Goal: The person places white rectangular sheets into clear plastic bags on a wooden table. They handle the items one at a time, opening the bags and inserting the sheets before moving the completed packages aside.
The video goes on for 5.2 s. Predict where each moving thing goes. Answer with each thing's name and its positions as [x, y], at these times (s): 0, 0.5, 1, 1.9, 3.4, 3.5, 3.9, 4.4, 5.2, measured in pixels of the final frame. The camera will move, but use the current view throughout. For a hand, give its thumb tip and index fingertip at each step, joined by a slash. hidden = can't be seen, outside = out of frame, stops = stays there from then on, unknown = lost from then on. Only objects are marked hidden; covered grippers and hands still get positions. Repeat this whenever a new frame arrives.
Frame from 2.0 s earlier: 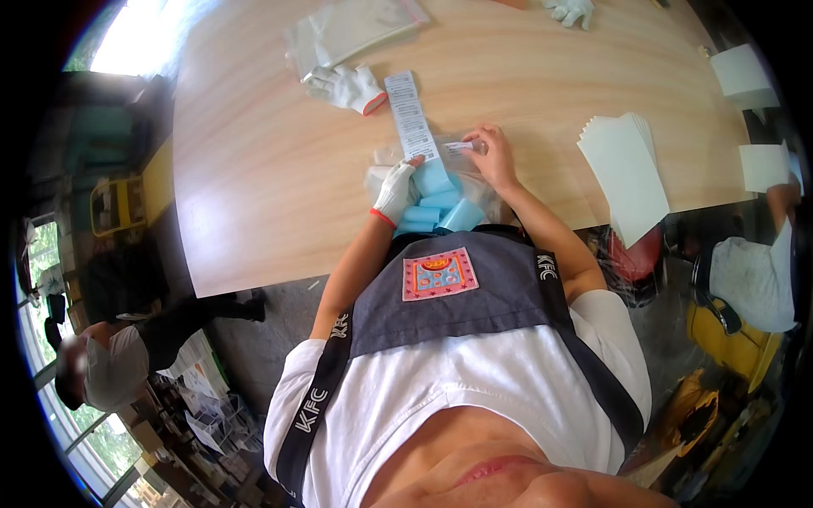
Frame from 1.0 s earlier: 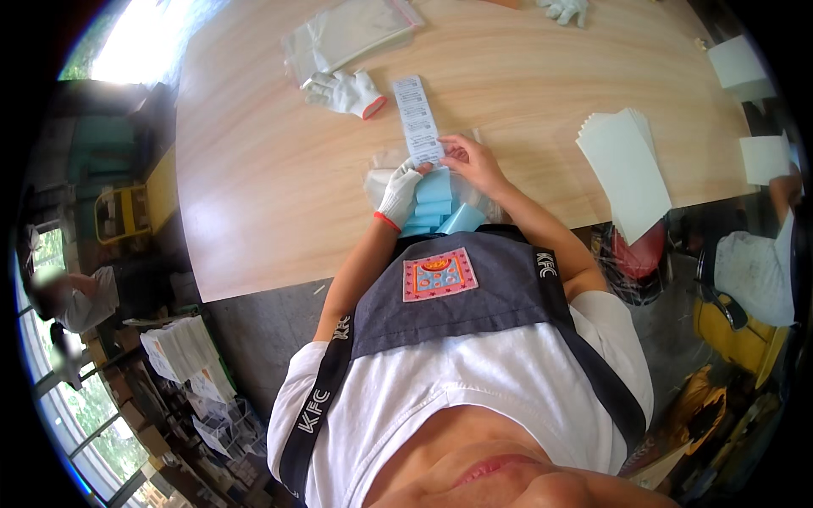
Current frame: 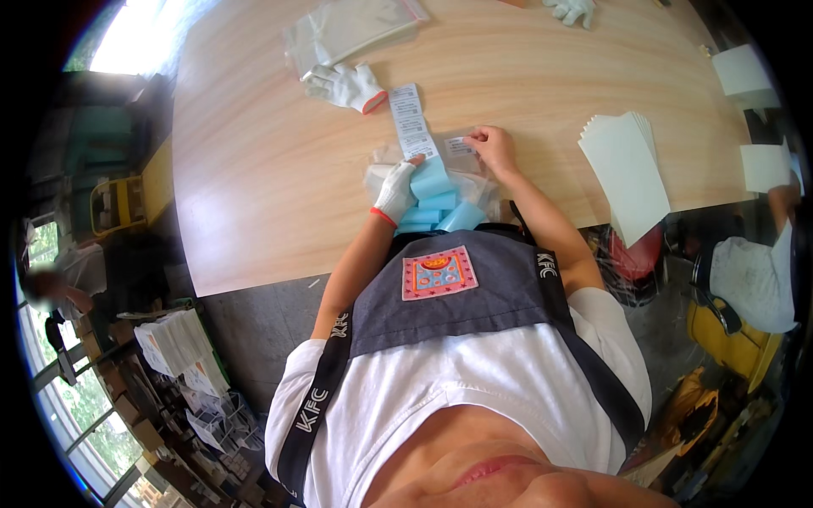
right hand: [465, 142]/[469, 140] [464, 147]/[469, 134] [470, 138]/[470, 138] [438, 168]/[437, 164] [471, 133]/[477, 131] [472, 134]/[477, 132] [469, 174]/[469, 170] [440, 160]/[436, 150] [457, 145]/[455, 144]

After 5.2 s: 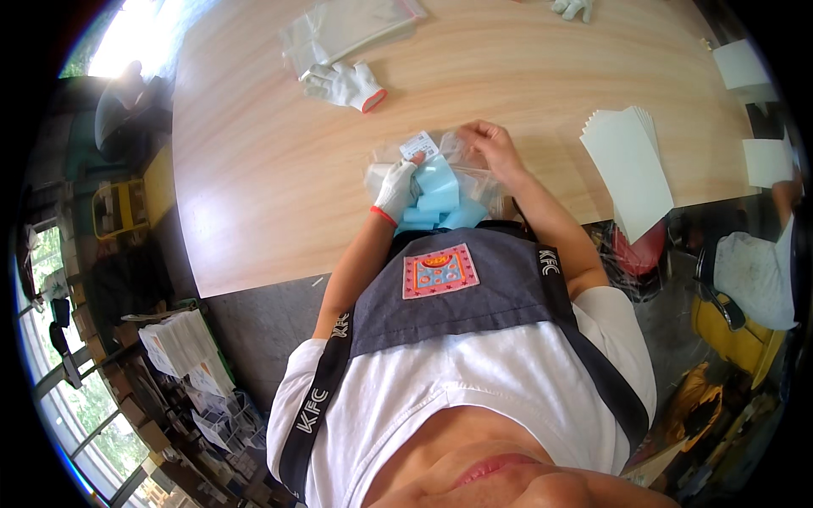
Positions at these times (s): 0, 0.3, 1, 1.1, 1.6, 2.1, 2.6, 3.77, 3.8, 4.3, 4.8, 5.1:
left hand: [419, 156]/[424, 160] [419, 153]/[424, 160] [421, 152]/[427, 156] [421, 153]/[427, 157] [420, 148]/[425, 143] [428, 158]/[432, 152] [418, 157]/[425, 155] [418, 158]/[422, 156] [418, 158]/[422, 156] [416, 155]/[421, 153] [422, 160]/[429, 153] [426, 163]/[433, 157]
right hand: [457, 141]/[456, 140] [465, 137]/[469, 138] [466, 141]/[471, 125] [466, 141]/[472, 123] [471, 169]/[471, 167] [445, 156]/[443, 147] [460, 143]/[456, 143] [468, 138]/[473, 121] [469, 137]/[474, 122] [473, 134]/[478, 131] [463, 184]/[461, 177] [442, 157]/[439, 144]

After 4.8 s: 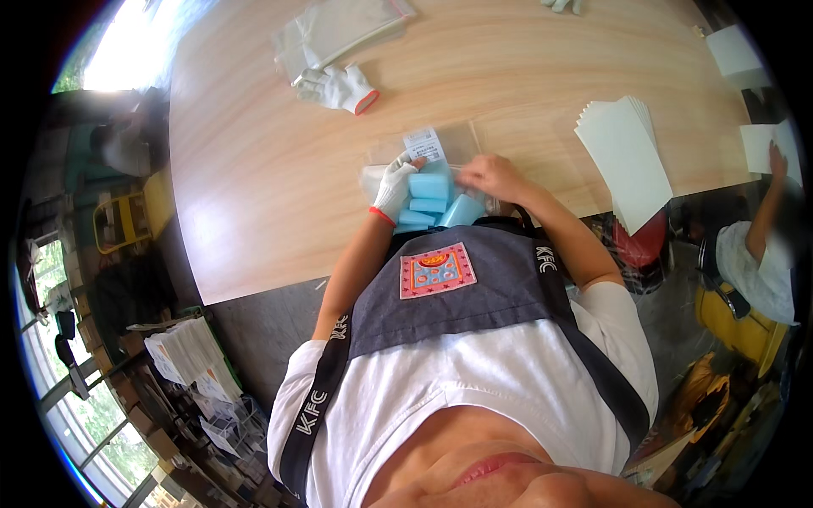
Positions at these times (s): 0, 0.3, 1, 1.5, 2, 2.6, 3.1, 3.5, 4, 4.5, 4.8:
small white printed label: hidden hidden [424, 146] [422, 148] [422, 147] [424, 137] [423, 149] [430, 140] [439, 127] [449, 114] [435, 134]
left hand: [421, 158]/[427, 150] [425, 161]/[431, 155] [419, 156]/[425, 158] [420, 156]/[426, 157] [419, 156]/[426, 157] [422, 145]/[427, 147] [426, 160]/[431, 151] [431, 168]/[438, 158] [436, 167]/[440, 158] [435, 175]/[438, 144] [434, 174]/[436, 152]
right hand: [462, 180]/[460, 173] [441, 154]/[437, 141] [468, 129]/[468, 130] [463, 136]/[465, 129] [467, 132]/[469, 122] [466, 186]/[465, 184] [435, 150]/[435, 144] [437, 151]/[440, 148] [439, 152]/[439, 148] [451, 117]/[456, 113] [442, 148]/[442, 133]

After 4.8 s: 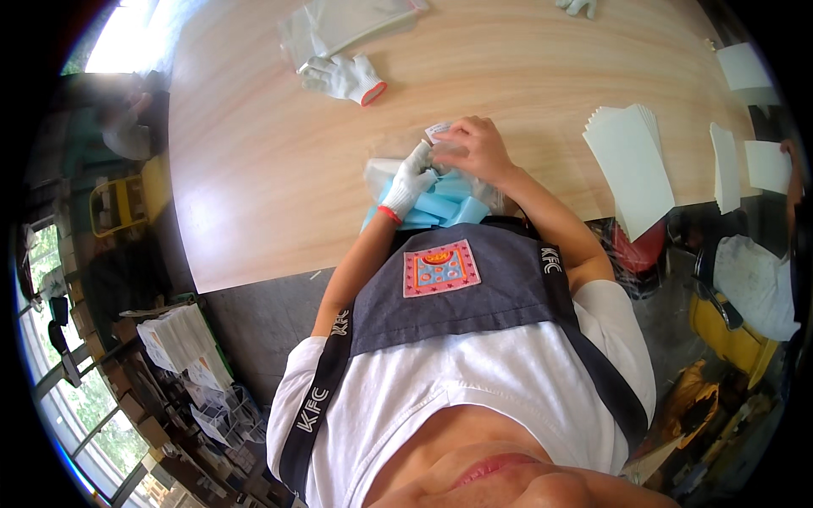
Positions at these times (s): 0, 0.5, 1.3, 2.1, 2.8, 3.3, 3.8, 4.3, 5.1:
blue label backing strip: [440, 203] [440, 203] [439, 203] [439, 202] [438, 201] [438, 190] [462, 208] [565, 252] hidden
stack of labeled clear plastic bags: [455, 174] [455, 174] [455, 174] [455, 174] [456, 165] [472, 196] [472, 196] [472, 196] [460, 201]
small white printed label: [438, 131] [463, 96] [465, 106] [458, 139] [459, 138] hidden hidden hidden [453, 170]
left hand: [435, 172]/[438, 149] [433, 174]/[447, 151] [429, 177]/[447, 161] [429, 176]/[447, 157] [429, 175]/[445, 155] [430, 154]/[437, 147] [439, 146]/[448, 148] [441, 156]/[447, 145] [417, 191]/[425, 157]
right hand: [445, 146]/[446, 131] [473, 101]/[473, 102] [474, 117]/[477, 107] [467, 138]/[472, 125] [469, 133]/[469, 134] [467, 178]/[462, 149] [514, 215]/[504, 204] [567, 270]/[579, 260] [495, 191]/[473, 160]

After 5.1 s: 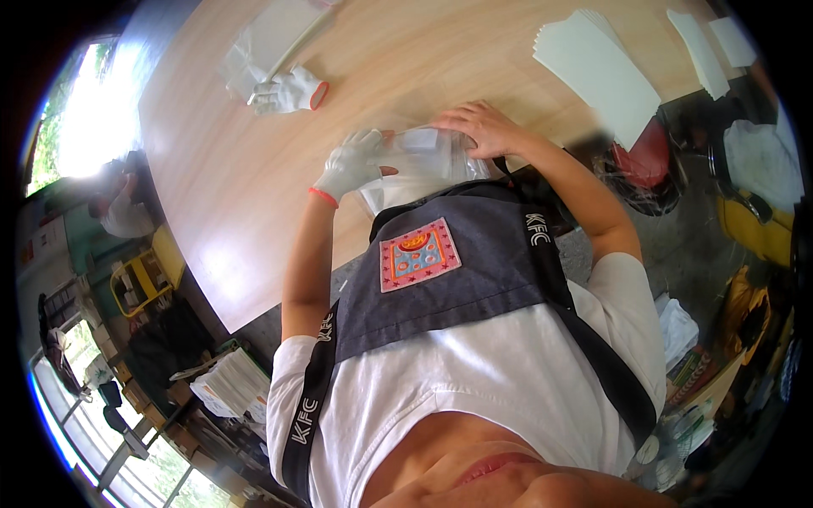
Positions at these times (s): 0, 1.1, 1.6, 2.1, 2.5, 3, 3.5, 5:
stack of labeled clear plastic bags: [419, 161] [418, 155] [397, 144] [399, 145] [400, 144] [403, 140] [435, 149] [412, 122]
clear plastic bag: hidden hidden hidden hidden hidden hidden [401, 122] [470, 21]
left hand: [392, 170]/[389, 136] [382, 149]/[377, 116] [337, 109]/[344, 111] [324, 111]/[342, 115] [312, 126]/[342, 122] [330, 154]/[360, 142] [397, 186]/[401, 175] [349, 100]/[344, 99]
right hand: [471, 145]/[436, 122] [454, 111]/[454, 103] [452, 170]/[435, 151] [441, 132]/[435, 112] [441, 125]/[438, 123] [451, 111]/[458, 85] [455, 74]/[451, 57] outside

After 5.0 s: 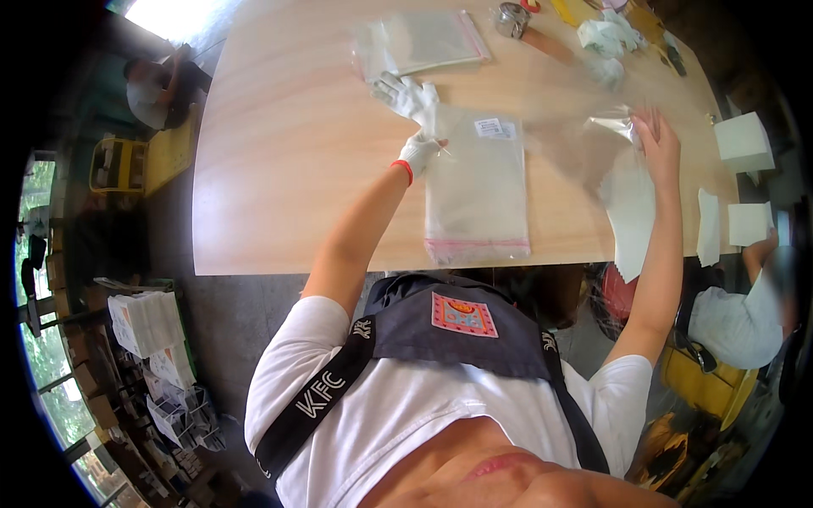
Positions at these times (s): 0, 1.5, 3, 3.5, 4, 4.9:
clear plastic bag: [591, 150] [431, 57] [423, 49] [423, 49] hidden hidden
clear plastic bag: hidden [358, 157] [357, 162] [365, 160] [439, 66] [437, 48]
left hand: [443, 138]/[434, 133] [334, 188]/[343, 192] [333, 143]/[324, 125] [323, 135]/[306, 119] [313, 95]/[311, 86] [380, 52]/[378, 51]
right hand: [635, 116]/[635, 112] [460, 68]/[475, 59] [398, 198]/[409, 199] [385, 180]/[390, 185] [500, 41]/[490, 41] [488, 26]/[485, 27]

